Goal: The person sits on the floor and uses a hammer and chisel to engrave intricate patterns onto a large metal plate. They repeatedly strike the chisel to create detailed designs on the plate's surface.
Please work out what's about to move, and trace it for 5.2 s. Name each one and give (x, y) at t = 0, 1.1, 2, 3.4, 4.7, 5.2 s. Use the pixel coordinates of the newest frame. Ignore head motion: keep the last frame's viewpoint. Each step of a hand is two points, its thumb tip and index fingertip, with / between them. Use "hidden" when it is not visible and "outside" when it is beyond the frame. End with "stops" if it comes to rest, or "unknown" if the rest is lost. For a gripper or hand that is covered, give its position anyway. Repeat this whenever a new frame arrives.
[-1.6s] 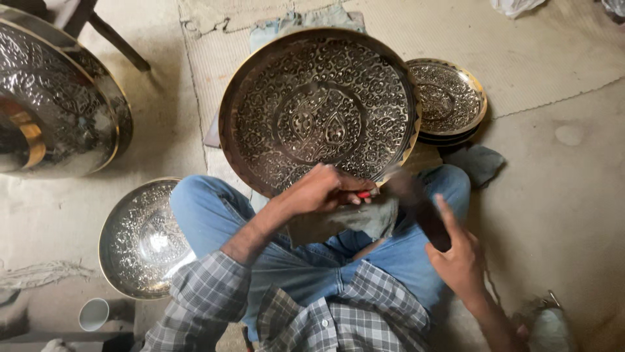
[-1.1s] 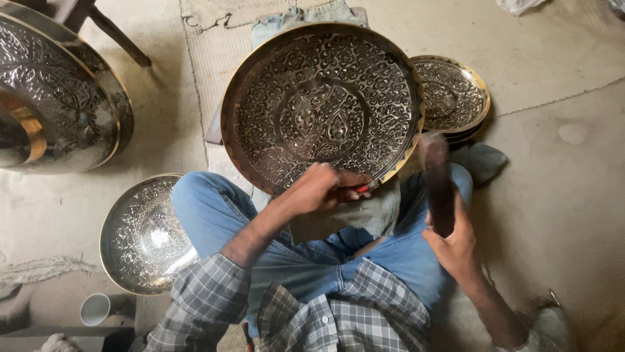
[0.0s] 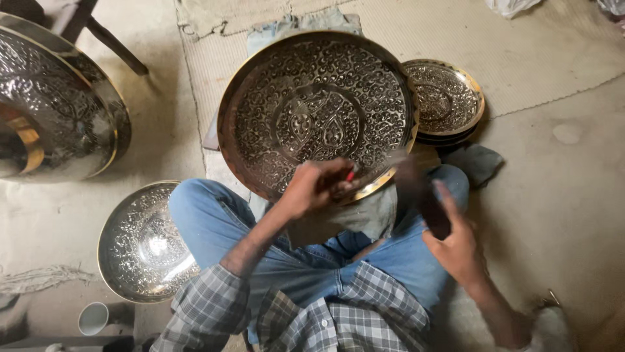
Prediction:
small chisel with red grip: (351, 176) (373, 200) (371, 192) (231, 171) (223, 117) (353, 193)
dark wooden mallet stick: (424, 199) (421, 218) (444, 205) (462, 203) (420, 136) (489, 221)
left hand: (350, 186)/(354, 165) (359, 203)/(386, 193) (363, 197)/(382, 180) (242, 179)/(234, 163) (224, 117)/(222, 108) (343, 199)/(364, 184)
right hand: (425, 229)/(437, 190) (443, 250)/(449, 220) (443, 245)/(461, 199) (423, 220)/(434, 220) (394, 180)/(415, 162) (433, 237)/(459, 223)

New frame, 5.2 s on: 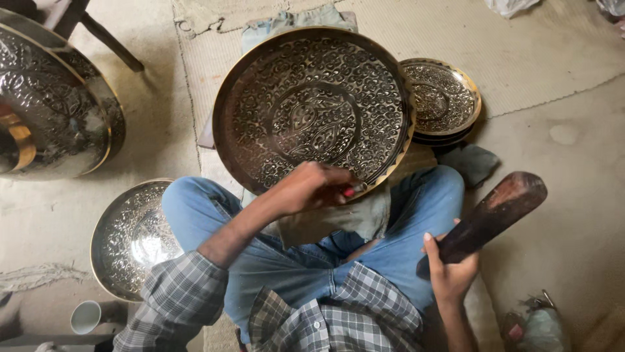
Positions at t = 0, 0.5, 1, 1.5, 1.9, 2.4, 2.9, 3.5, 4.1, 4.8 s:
small chisel with red grip: (349, 193) (352, 204) (349, 207) (349, 207) (348, 203) (345, 198) (343, 193) (339, 190) (362, 195) (360, 201)
dark wooden mallet stick: (484, 221) (485, 239) (396, 230) (405, 225) (414, 222) (394, 219) (411, 200) (386, 204) (460, 215) (484, 251)
left hand: (339, 198)/(360, 183) (341, 204)/(365, 201) (333, 208)/(362, 200) (335, 208)/(363, 202) (336, 208)/(362, 197) (334, 197)/(356, 189) (332, 200)/(350, 183) (323, 195)/(343, 176) (349, 199)/(378, 176) (346, 198)/(375, 190)
right hand: (429, 237)/(455, 223) (432, 255)/(475, 242) (408, 256)/(416, 229) (403, 258)/(418, 227) (403, 256)/(429, 222) (405, 252)/(412, 211) (398, 241)/(419, 196) (404, 245)/(402, 198) (418, 250)/(435, 241) (438, 251)/(460, 249)

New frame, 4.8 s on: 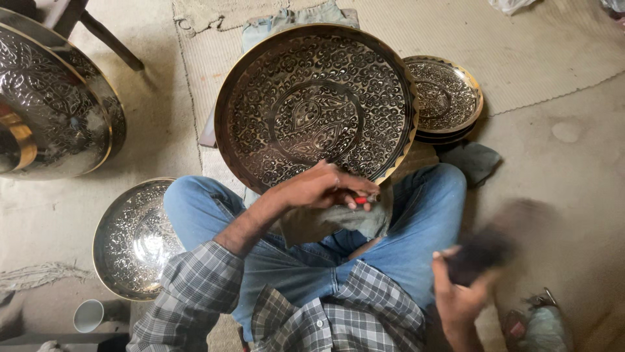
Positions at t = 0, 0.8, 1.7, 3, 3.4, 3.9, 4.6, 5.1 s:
small chisel with red grip: (361, 199) (356, 202) (353, 195) (349, 186) (360, 182) (371, 195) (368, 201) (364, 194)
dark wooden mallet stick: (485, 249) (409, 221) (417, 213) (402, 195) (481, 223) (481, 221) (434, 220) (441, 211)
left hand: (347, 197)/(377, 188) (339, 201)/(371, 193) (340, 200)/(368, 183) (333, 194)/(354, 170) (359, 194)/(367, 171) (361, 199)/(384, 181) (354, 200)/(383, 190) (343, 196)/(377, 181)
right hand: (440, 250)/(462, 248) (416, 256)/(431, 224) (415, 248)/(435, 211) (416, 230)/(416, 190) (423, 240)/(443, 211) (434, 259)/(463, 236) (428, 252)/(455, 216) (432, 245)/(459, 204)

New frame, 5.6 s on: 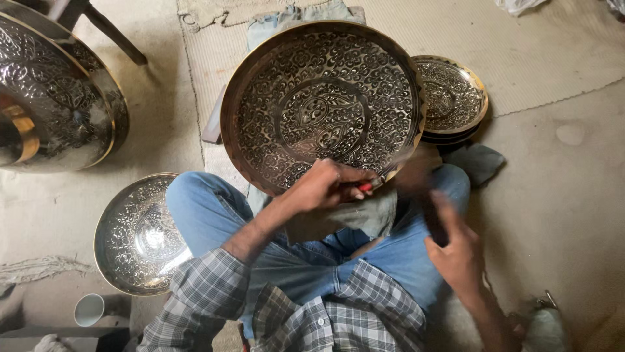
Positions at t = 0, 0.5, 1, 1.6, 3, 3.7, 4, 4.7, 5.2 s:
small chisel with red grip: (365, 187) (361, 183) (358, 181) (377, 181) (380, 190) (376, 188) (375, 186) (367, 177) (366, 177)
dark wooden mallet stick: (424, 200) (410, 185) (431, 165) (450, 206) (474, 211) (459, 191) (423, 196) (419, 168) (445, 147)
left hand: (353, 193)/(376, 174) (354, 190)/(364, 168) (354, 192)/(363, 167) (374, 192)/(385, 166) (366, 194)/(392, 176) (370, 194)/(389, 174) (368, 192)/(384, 171) (363, 187)/(369, 165) (362, 184)/(368, 161)
right hand: (428, 235)/(440, 194) (431, 221)/(433, 176) (423, 210)/(438, 166) (421, 242)/(439, 234) (448, 242)/(465, 217) (442, 235)/(471, 186) (448, 227)/(447, 184) (443, 207)/(441, 157) (439, 198)/(454, 141)

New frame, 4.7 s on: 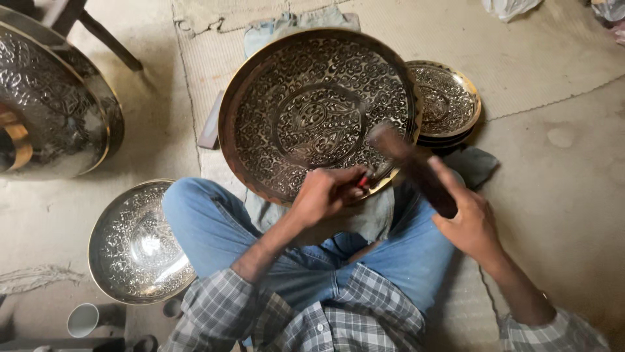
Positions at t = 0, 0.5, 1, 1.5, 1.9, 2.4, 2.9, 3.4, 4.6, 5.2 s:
small chisel with red grip: (363, 181) (363, 181) (237, 189) (233, 177) (218, 133) (339, 187) (349, 206) (347, 213) (345, 207) (344, 200)
dark wooden mallet stick: (415, 171) (439, 150) (445, 195) (450, 94) (416, 135) (453, 210) (459, 228) (447, 243) (389, 232) (388, 223)
left hand: (359, 191)/(365, 169) (358, 188)/(364, 165) (247, 194)/(235, 171) (242, 184)/(232, 167) (219, 139)/(213, 121) (319, 194)/(342, 177) (333, 208)/(365, 197) (330, 212)/(359, 207) (331, 204)/(357, 197) (331, 206)/(353, 187)
right hand: (439, 210)/(436, 161) (435, 201)/(449, 144) (410, 216)/(426, 209) (418, 140)/(446, 126) (392, 175)/(414, 156) (411, 223)/(428, 216) (417, 251)/(449, 232) (410, 260)/(448, 239) (393, 267)/(412, 228) (397, 260)/(412, 215)

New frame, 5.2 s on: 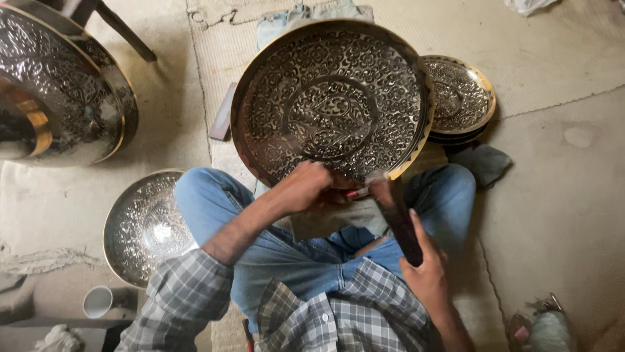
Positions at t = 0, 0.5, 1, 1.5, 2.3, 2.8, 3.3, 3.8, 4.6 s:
small chisel with red grip: (353, 195) (349, 189) (348, 189) (366, 192) (359, 206) (360, 205) (356, 196) (357, 193) (355, 187)
dark wooden mallet stick: (395, 219) (414, 207) (427, 211) (452, 218) (404, 225) (419, 226) (424, 222) (411, 216) (400, 207)
left hand: (339, 200)/(361, 182) (339, 198)/(356, 177) (334, 196)/(352, 178) (353, 194)/(379, 182) (342, 205)/(371, 201) (336, 202)/(372, 198) (335, 198)/(368, 187) (341, 198)/(368, 182) (342, 196)/(363, 178)
right hand: (403, 256)/(420, 212) (402, 249)/(422, 203) (401, 245)/(417, 204) (419, 242)/(444, 229) (422, 256)/(432, 234) (411, 258)/(434, 226) (411, 257)/(441, 220) (411, 253)/(433, 212) (408, 242)/(423, 206)

